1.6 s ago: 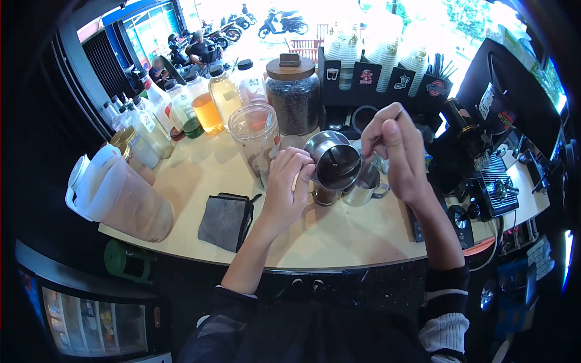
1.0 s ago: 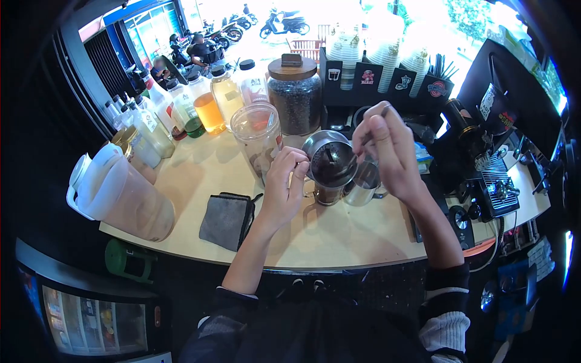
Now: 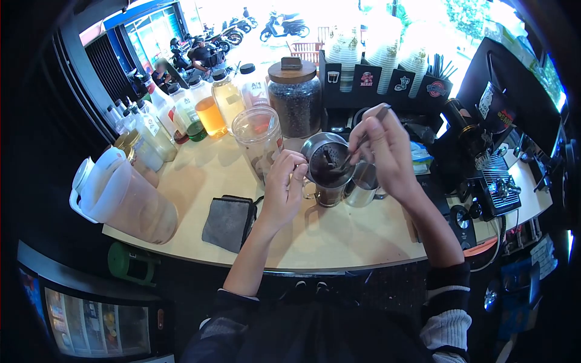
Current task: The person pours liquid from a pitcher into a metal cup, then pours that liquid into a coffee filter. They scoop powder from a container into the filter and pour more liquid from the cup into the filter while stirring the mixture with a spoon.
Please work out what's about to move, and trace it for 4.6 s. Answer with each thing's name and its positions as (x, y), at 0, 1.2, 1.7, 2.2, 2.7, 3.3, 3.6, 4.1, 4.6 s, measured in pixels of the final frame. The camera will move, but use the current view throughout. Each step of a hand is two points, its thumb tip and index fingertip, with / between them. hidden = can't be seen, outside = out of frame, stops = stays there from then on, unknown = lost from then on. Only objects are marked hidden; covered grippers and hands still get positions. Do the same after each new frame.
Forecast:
metal spoon: (357, 147) (364, 140) (339, 135) (325, 123) (318, 124) (322, 124) (319, 120) (313, 127) (308, 127)
small steel pitcher: (362, 185) (362, 185) (362, 185) (362, 185) (365, 184) (387, 173) (405, 137) (380, 125) (365, 125)
left hand: (306, 164)/(304, 169) (311, 153)/(313, 157) (335, 154)/(330, 140) (327, 129)/(323, 129) (317, 115)/(323, 119) (318, 109)/(323, 121) (306, 102)/(317, 114) (293, 107)/(309, 120) (293, 107)/(308, 117)
right hand: (373, 115)/(365, 126) (394, 107)/(381, 113) (337, 129)/(342, 130) (382, 157)/(383, 145) (383, 192)/(385, 195) (407, 164)/(407, 175) (421, 124)/(421, 137) (384, 102)/(392, 113) (366, 104)/(376, 112)

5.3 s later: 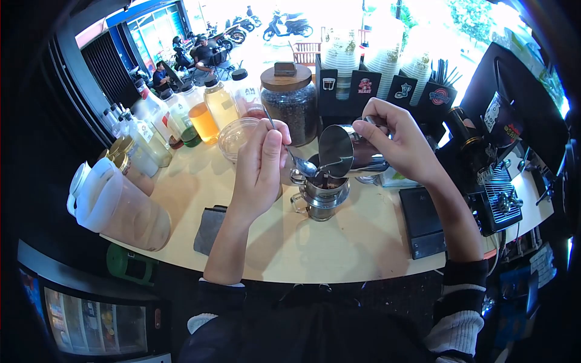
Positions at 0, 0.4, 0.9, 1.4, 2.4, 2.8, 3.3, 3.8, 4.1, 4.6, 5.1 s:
metal drip coffee filter: (325, 184) (325, 184) (325, 184) (325, 184) (325, 184) (326, 179) (325, 177) (326, 173) stops
metal spoon: (286, 149) (294, 151) (297, 158) (306, 163) (344, 165) (361, 167) (363, 164) (363, 163) (358, 165) (353, 173) (352, 177)
small steel pitcher: (350, 151) (362, 157) (389, 158) (374, 194) (369, 207) stops
left hand: (275, 129)/(288, 141) (283, 132)/(295, 145) (288, 142)/(297, 153) (304, 160)/(303, 163) (350, 188)/(350, 179) (300, 159)/(299, 169) (299, 162)/(305, 180) (299, 161)/(309, 176) (301, 164)/(308, 178) (304, 167)/(302, 180) (296, 166)/(300, 184)
right hand: (357, 124)/(369, 133) (370, 132)/(383, 140) (411, 136)/(413, 151) (394, 181)/(398, 189) (361, 185)/(352, 168) (386, 155)/(371, 153) (391, 154)/(377, 150) (386, 156)/(375, 152) (360, 167)/(363, 159) (363, 164)/(348, 147) (374, 169)/(358, 161)

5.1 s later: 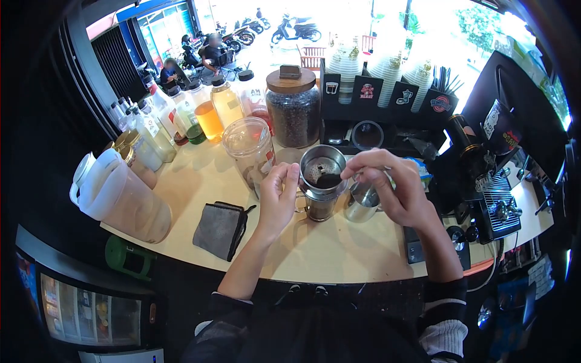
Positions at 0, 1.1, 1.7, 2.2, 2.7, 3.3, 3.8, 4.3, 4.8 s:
metal drip coffee filter: (322, 172) (330, 161) (324, 158) (321, 161) (321, 166) (322, 175) (323, 174) (318, 166) (321, 167)
metal spoon: (347, 174) (358, 166) (341, 167) (349, 178) (345, 173) (352, 183) (360, 174) (372, 149) (375, 145)
left hand: (296, 165)/(299, 182) (307, 172)/(313, 179) (309, 179)/(307, 180) (302, 175)/(299, 180) (294, 169)/(294, 180) (296, 169)/(294, 179) (299, 170)/(296, 178) (296, 163)/(296, 172) (298, 158)/(302, 168)
right hand: (369, 168)/(353, 160) (372, 161)/(366, 155) (361, 180)/(361, 170) (367, 201)/(364, 191) (366, 205)/(364, 193) (378, 188)/(373, 181) (389, 150)/(376, 150) (417, 132)/(404, 129) unknown

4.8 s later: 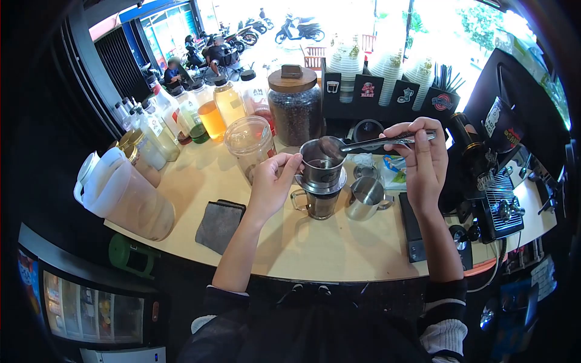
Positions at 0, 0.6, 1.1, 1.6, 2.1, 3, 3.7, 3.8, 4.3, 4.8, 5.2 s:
metal spoon: (373, 142) (378, 138) (372, 150) (362, 159) (360, 167) (344, 182) (352, 180) (351, 179) (356, 183) (352, 192) (351, 196)
left hand: (298, 156)/(303, 165) (298, 169)/(306, 180) (306, 186)/(309, 184) (305, 186)/(302, 185) stops

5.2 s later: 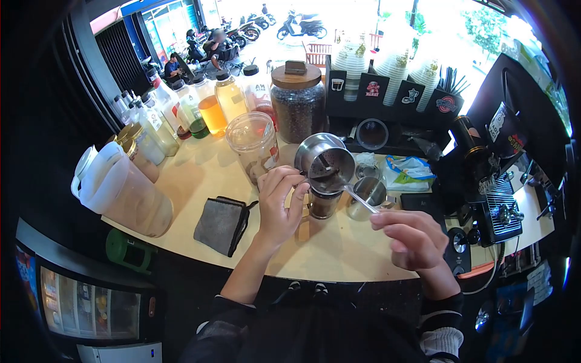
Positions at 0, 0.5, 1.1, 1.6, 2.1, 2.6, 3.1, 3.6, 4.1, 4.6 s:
metal drip coffee filter: (326, 162) (329, 164) (327, 162) (323, 167) (327, 176) stops
metal spoon: (359, 199) (355, 193) (354, 194) (366, 183) (365, 178) (383, 177) (405, 207) (363, 233) (352, 223) (352, 224)
left hand: (309, 185)/(304, 183) (312, 185)/(307, 183) (307, 181)/(303, 181) (295, 166)/(300, 173) (302, 167)/(304, 177) (294, 173)/(293, 157) (292, 188)/(290, 169) (293, 192)/(289, 172) (291, 189)/(285, 171) (286, 190)/(281, 174)
right hand: (377, 240)/(388, 226) (360, 234)/(374, 220) (359, 244)/(375, 229) (378, 236)/(384, 215) (376, 223)/(379, 204) (411, 213)/(403, 198) (440, 230)/(426, 217) (369, 255)/(369, 248) (356, 251)/(354, 240) (351, 254)/(352, 244)

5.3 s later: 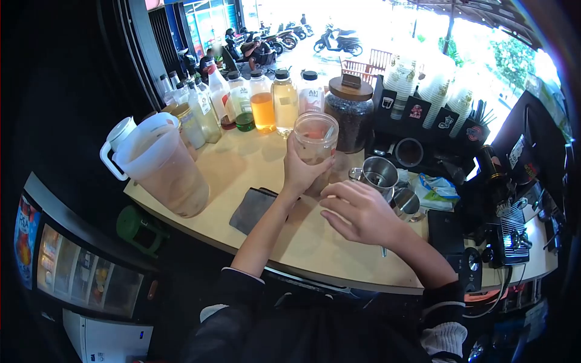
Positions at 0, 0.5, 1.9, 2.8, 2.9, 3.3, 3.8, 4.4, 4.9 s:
clear plastic jar of brown powder: (314, 148) (318, 187) (317, 189) (308, 186) (308, 187) (302, 188) (302, 187) (314, 187) (321, 189)
white plastic spoon: hidden (312, 193) (327, 189) (391, 171) (404, 170) (414, 173) (413, 173) (386, 162) (318, 184)
left hand: (332, 161)/(298, 129) (338, 202)/(306, 161) (334, 203)/(301, 163) (330, 197)/(301, 162) (328, 197)/(301, 164) (326, 196)/(302, 165) (326, 199)/(304, 165) (332, 197)/(301, 160) (338, 203)/(301, 163)
right hand: (327, 213)/(330, 206) (333, 195)/(332, 192) (352, 191)/(345, 192) (424, 182)/(416, 180) (438, 178)/(430, 177) (444, 177)/(437, 176) (441, 178)/(435, 175) (427, 165)/(420, 161) (337, 196)/(332, 187)

